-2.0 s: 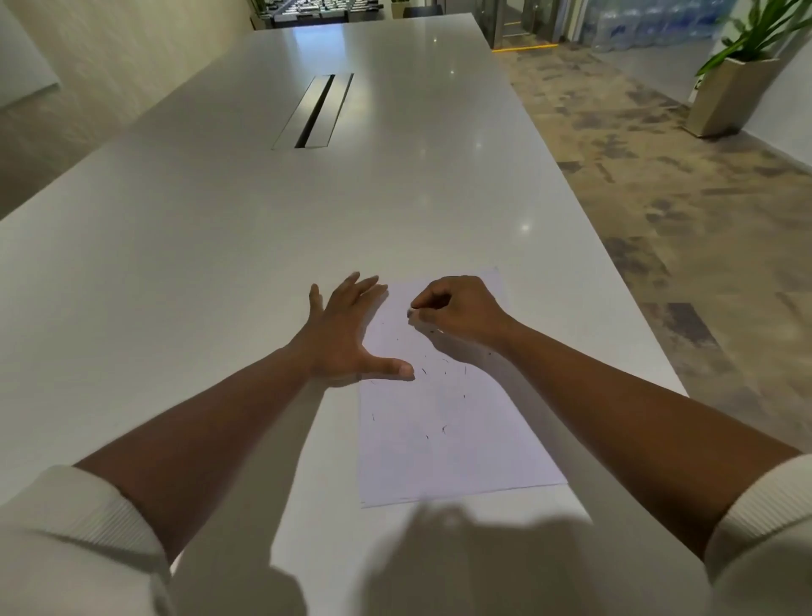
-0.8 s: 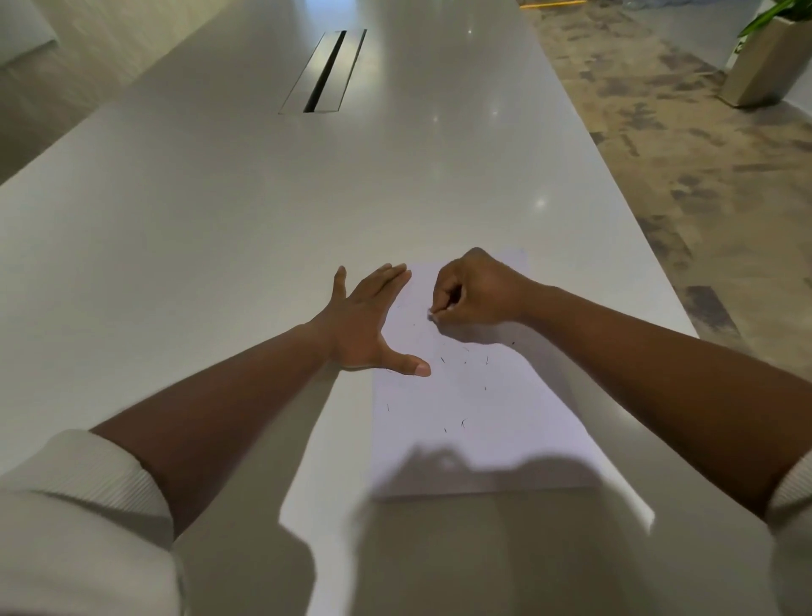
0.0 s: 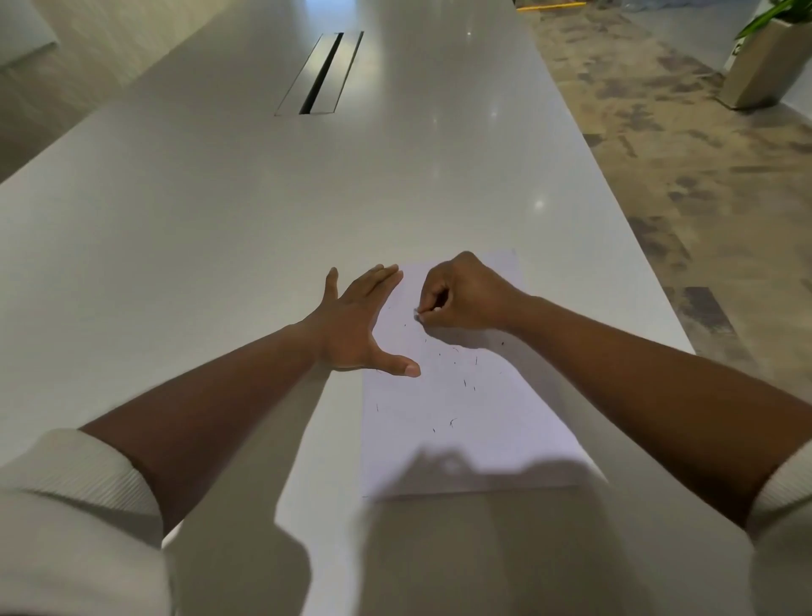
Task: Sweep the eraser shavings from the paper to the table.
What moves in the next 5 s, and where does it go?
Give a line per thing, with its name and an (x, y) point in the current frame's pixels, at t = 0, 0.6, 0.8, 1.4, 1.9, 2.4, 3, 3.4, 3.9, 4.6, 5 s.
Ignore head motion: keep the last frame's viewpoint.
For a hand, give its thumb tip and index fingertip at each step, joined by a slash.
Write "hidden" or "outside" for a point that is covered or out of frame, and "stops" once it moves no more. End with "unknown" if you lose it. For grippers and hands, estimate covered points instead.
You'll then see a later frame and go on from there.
small gray eraser: (417, 314) (447, 284) (465, 299) (472, 303) (505, 358) (513, 403) (496, 361) (492, 342) (477, 318) (469, 301) (476, 303)
left hand: (418, 369)/(398, 269) (418, 369)/(396, 267) (419, 368)/(397, 265) (491, 399)/(480, 280) (522, 442)/(503, 312) (518, 449)/(499, 318) (518, 446)/(495, 314) (520, 433)/(513, 318) (454, 287)/(470, 297) (471, 266)/(477, 292) (463, 289)/(474, 285)
right hand: (422, 317)/(429, 322) (456, 286)/(457, 285) (474, 300)/(472, 295) (476, 303)/(476, 297) (512, 363)/(513, 359) (518, 405)/(524, 403) (506, 365)/(508, 365) (497, 342)/(489, 341) (480, 321)/(490, 319) (484, 296)/(478, 294) (484, 313)/(488, 296)

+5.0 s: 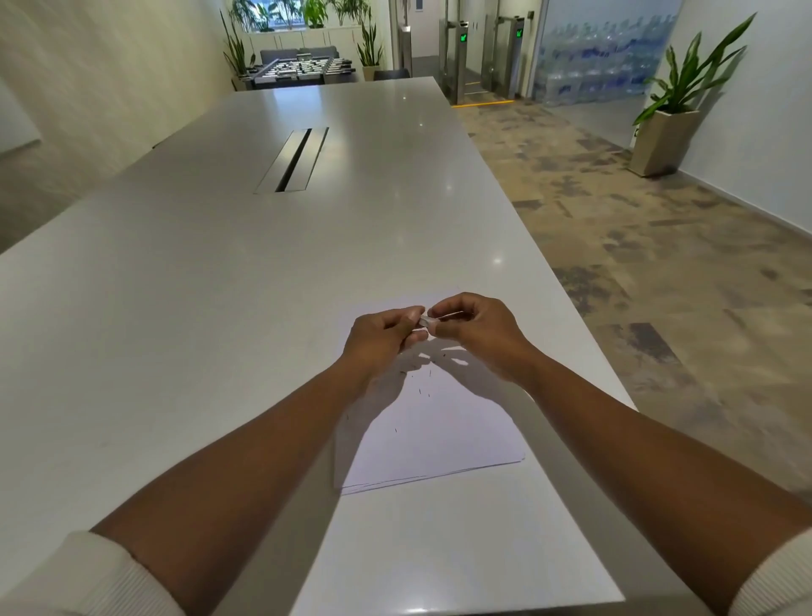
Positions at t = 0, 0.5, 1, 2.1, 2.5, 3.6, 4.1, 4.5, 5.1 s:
small gray eraser: (425, 321) (432, 320) (424, 323) (422, 318) (420, 303) (467, 267) (479, 264) (475, 264) (479, 271)
left hand: (414, 311)/(423, 309) (427, 306)/(425, 315) (417, 311)/(419, 311) (414, 309)/(417, 309) (384, 266)/(392, 302) (396, 308)/(404, 298) (398, 311)/(404, 294) (399, 311)/(402, 293) (384, 283)/(378, 288)
right hand: (432, 327)/(434, 315) (434, 334)/(436, 316) (432, 336)/(433, 314) (422, 324)/(426, 316) (424, 313)/(435, 311) (465, 267)/(469, 262) (485, 265)/(485, 267) (470, 266)/(476, 267) (421, 295)/(431, 293)

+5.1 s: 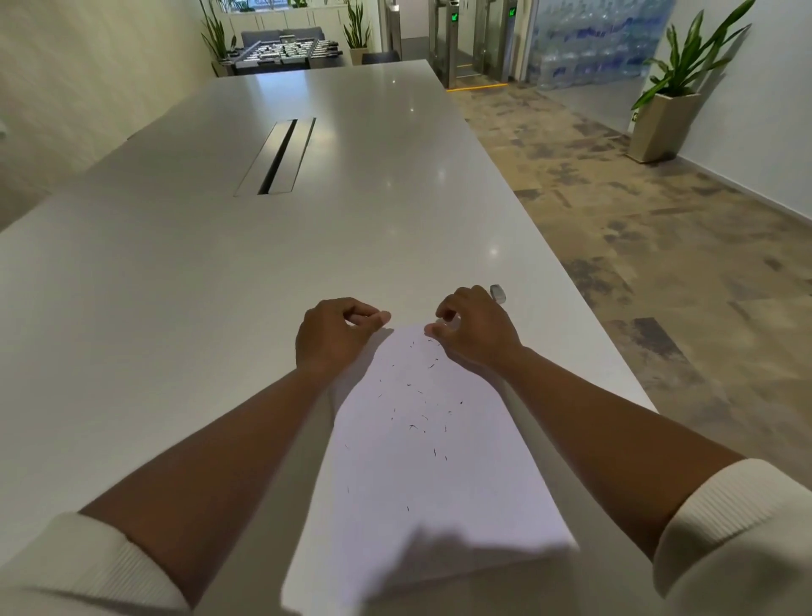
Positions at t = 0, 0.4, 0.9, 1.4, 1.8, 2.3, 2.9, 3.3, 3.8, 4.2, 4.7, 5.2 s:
dark eraser shavings: (429, 415) (429, 415) (429, 415) (434, 452) (438, 384) (420, 403) (443, 386) (443, 387) (399, 412) (397, 404) (404, 403) (400, 414)
left hand: (386, 313)/(379, 320) (382, 348)/(381, 345) (361, 338)/(370, 339) stops
right hand: (429, 326)/(441, 322) (411, 350)/(435, 333) (396, 330)/(409, 329) (380, 407)/(376, 407) (333, 468)/(348, 386) (379, 389)/(379, 361) (330, 418)/(344, 372) (333, 425)/(350, 376) (385, 404)/(382, 386) (385, 416)/(382, 370) (406, 395)/(404, 370) (390, 402)/(388, 392)

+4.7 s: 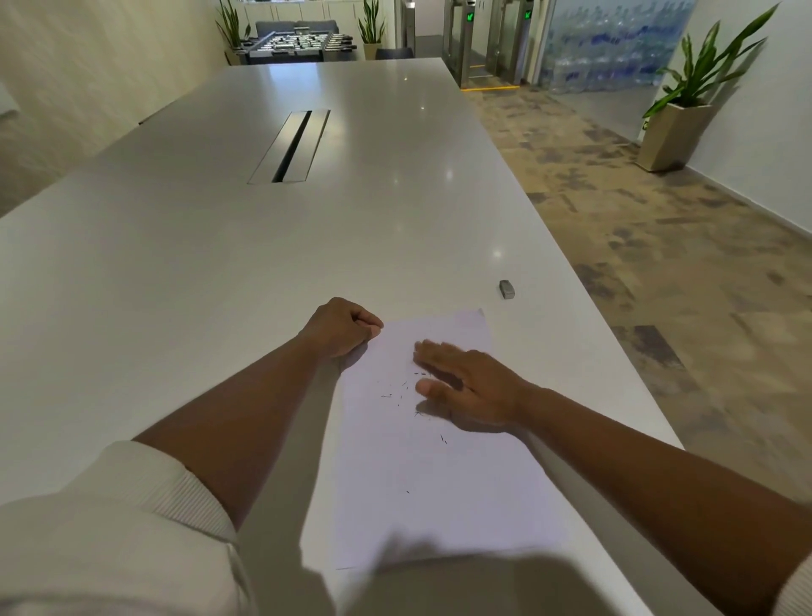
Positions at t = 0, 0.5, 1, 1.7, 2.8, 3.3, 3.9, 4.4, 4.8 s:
left hand: (373, 327)/(380, 326) (373, 327)/(381, 326) (374, 326)/(381, 327) (375, 328)/(381, 329) (374, 328)/(382, 329) (374, 327)/(383, 327) (375, 326)/(358, 310) (382, 304)/(355, 323) (387, 334)/(346, 301)
right hand: (418, 379)/(415, 357) (403, 385)/(399, 377) (400, 480)/(402, 366) (430, 436)/(427, 344) (432, 398)/(429, 361) (350, 435)/(357, 379) (373, 407)/(406, 357) stops

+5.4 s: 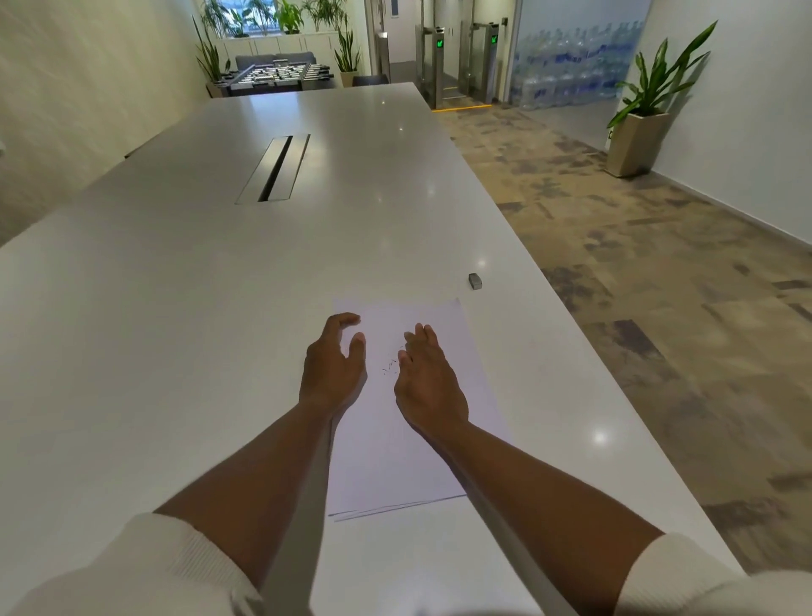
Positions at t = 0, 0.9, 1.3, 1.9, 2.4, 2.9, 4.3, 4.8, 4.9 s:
dark eraser shavings: (391, 367) (415, 368) (426, 368) (441, 363) (459, 361) (471, 359) hidden hidden (485, 364)
right hand: (406, 352)/(408, 331) (365, 398)/(385, 356) (366, 389)/(382, 348) (364, 392)/(390, 354) (370, 393)/(388, 356) (381, 381)/(406, 342) (448, 360)/(461, 329) (474, 352)/(483, 326) (495, 344)/(508, 317)

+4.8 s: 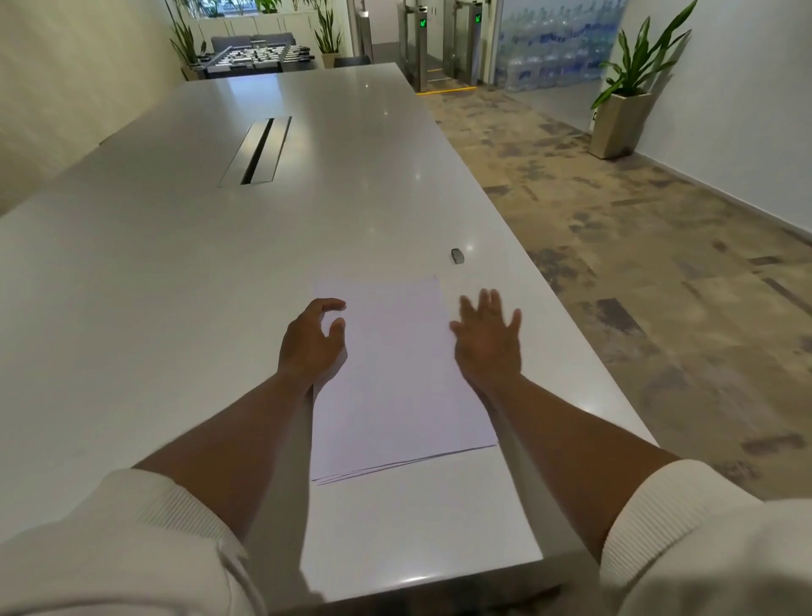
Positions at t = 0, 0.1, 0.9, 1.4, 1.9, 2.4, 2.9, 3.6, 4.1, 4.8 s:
white paper sheets: (391, 366) (391, 366) (383, 368) (377, 368) stops
left hand: (336, 320)/(342, 305) (335, 320)/(341, 305) (326, 323)/(331, 303) (322, 326)/(329, 307) (320, 330)/(325, 311) (323, 319)/(329, 312) (416, 305)/(417, 287) (433, 314)/(427, 292) stops
right hand: (455, 321)/(465, 297) (476, 313)/(489, 288) (419, 336)/(419, 314) (388, 351)/(394, 326) (377, 354)/(391, 322) (436, 326)/(450, 305) (455, 334)/(476, 307) (451, 327)/(469, 304) (463, 315)/(500, 299) (489, 313)/(506, 294)

